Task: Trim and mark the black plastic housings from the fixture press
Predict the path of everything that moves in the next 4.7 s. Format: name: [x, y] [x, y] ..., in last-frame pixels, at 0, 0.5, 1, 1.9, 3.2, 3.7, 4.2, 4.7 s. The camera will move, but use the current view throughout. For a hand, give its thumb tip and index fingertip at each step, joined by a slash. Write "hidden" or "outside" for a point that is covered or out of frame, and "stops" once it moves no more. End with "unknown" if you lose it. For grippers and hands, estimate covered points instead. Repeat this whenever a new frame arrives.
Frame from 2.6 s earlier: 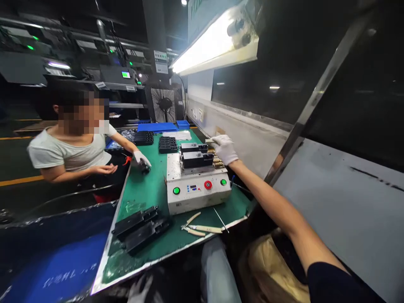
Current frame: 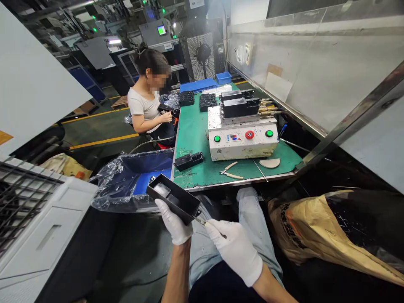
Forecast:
black plastic housing: [174, 199] [174, 204] [181, 208] [194, 215] [201, 223] [210, 245] [204, 227] [204, 229]
cream-handled trimming knife: [207, 225] [218, 215] [218, 221] [218, 225] [224, 222] [244, 191] [211, 211] [212, 211]
right hand: [208, 226]/[204, 235] [216, 213]/[210, 216] [222, 221]/[221, 226] [221, 224]/[223, 226] [230, 223]/[229, 223] [248, 191]/[243, 195] [217, 213]/[209, 213] [217, 212]/[211, 222]

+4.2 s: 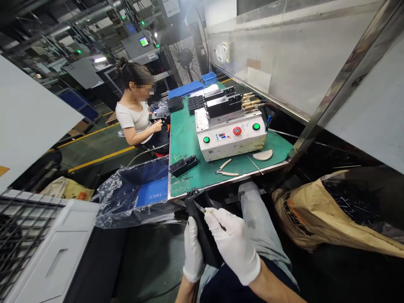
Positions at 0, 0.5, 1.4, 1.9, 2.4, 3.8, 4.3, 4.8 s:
black plastic housing: [202, 229] [204, 232] [204, 221] [207, 225] [209, 229] [196, 187] [190, 177] [190, 177]
black plastic housing: [184, 166] [184, 166] [184, 166] [184, 166] [184, 166] [184, 166] [186, 165] [161, 175]
cream-handled trimming knife: [205, 212] [207, 213] [220, 203] [213, 195] [210, 202] hidden [254, 219] [219, 204]
right hand: [208, 214]/[201, 215] [209, 213]/[205, 223] [221, 204]/[214, 212] [214, 191]/[223, 207] [211, 201]/[219, 208] unknown

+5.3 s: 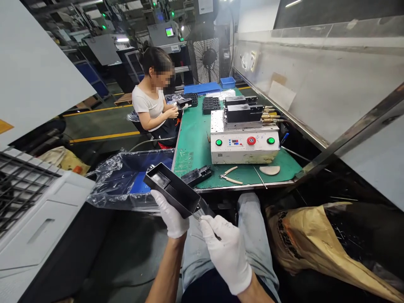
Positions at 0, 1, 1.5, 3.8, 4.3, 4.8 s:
black plastic housing: [172, 190] [181, 197] [197, 207] [211, 227] [211, 232] [209, 229]
cream-handled trimming knife: [203, 219] [214, 216] [220, 224] [221, 192] [216, 191] [212, 196]
left hand: [152, 191]/[163, 179] [165, 189]/[185, 183] [189, 193]/[208, 200] [199, 204]/[211, 202] [199, 206]/[214, 201] [199, 202]/[211, 197]
right hand: [205, 221]/[199, 228] [214, 217]/[211, 218] [221, 222]/[220, 224] [221, 189]/[224, 205] [214, 188]/[228, 202] [211, 192]/[225, 205]

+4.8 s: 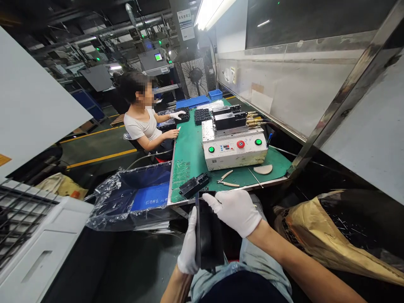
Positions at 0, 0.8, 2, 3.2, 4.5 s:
black plastic housing: [208, 231] [202, 206] [197, 218] [208, 234] [206, 234]
cream-handled trimming knife: [208, 199] [209, 234] [238, 180] [234, 177] [234, 177]
blue marker pen: [270, 138] [270, 138] [270, 138] [234, 185] [213, 200]
left hand: [197, 207]/[208, 201] [191, 192]/[204, 194] [195, 209]/[201, 208] [208, 244]/[204, 216] [210, 244]/[207, 213]
right hand: [206, 195]/[221, 206] [205, 228]/[223, 235] [244, 167]/[243, 162] [220, 174]/[222, 194] [199, 195]/[203, 209]

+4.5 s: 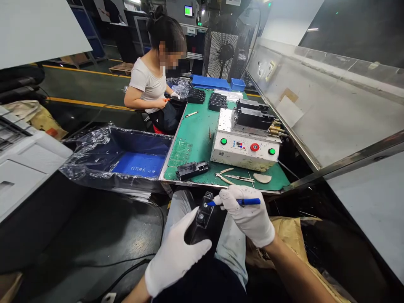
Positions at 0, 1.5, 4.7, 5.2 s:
black plastic housing: [206, 227] [185, 190] hidden hidden
blue marker pen: [235, 202] [208, 249] [233, 186] [229, 182]
left hand: [210, 239]/[210, 206] [188, 182]/[183, 173] unknown
right hand: [219, 190]/[216, 206] [199, 238]/[191, 231] [223, 180]/[218, 187] [219, 175]/[213, 182]

